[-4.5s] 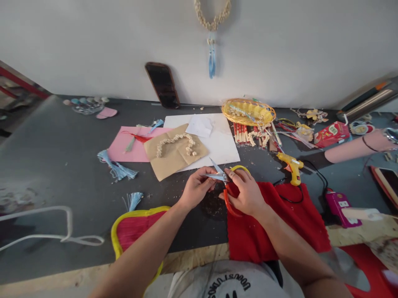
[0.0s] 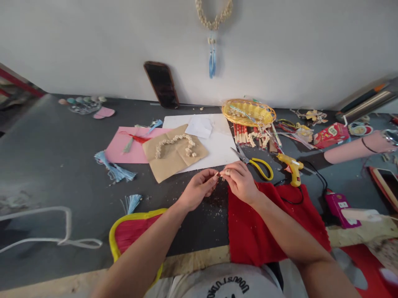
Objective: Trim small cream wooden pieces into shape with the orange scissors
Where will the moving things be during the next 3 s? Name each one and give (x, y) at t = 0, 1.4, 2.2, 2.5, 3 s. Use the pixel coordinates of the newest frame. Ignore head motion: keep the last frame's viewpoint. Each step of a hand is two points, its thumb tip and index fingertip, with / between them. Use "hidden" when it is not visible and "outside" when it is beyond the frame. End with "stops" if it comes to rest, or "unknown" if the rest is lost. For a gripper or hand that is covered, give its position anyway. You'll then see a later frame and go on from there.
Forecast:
orange and yellow scissors: (248, 161) (247, 163) (229, 176) (232, 172) (243, 160)
small cream wooden piece: (219, 174) (208, 169) (206, 169) (207, 169) (219, 179)
left hand: (220, 175)/(218, 177) (215, 172)/(212, 176) (214, 173)/(210, 175) (214, 172)/(211, 176) (225, 181)/(220, 187)
right hand: (224, 174)/(220, 174) (242, 175)/(251, 154) (231, 185)/(227, 169) (229, 185)/(231, 165) (238, 175)/(233, 167)

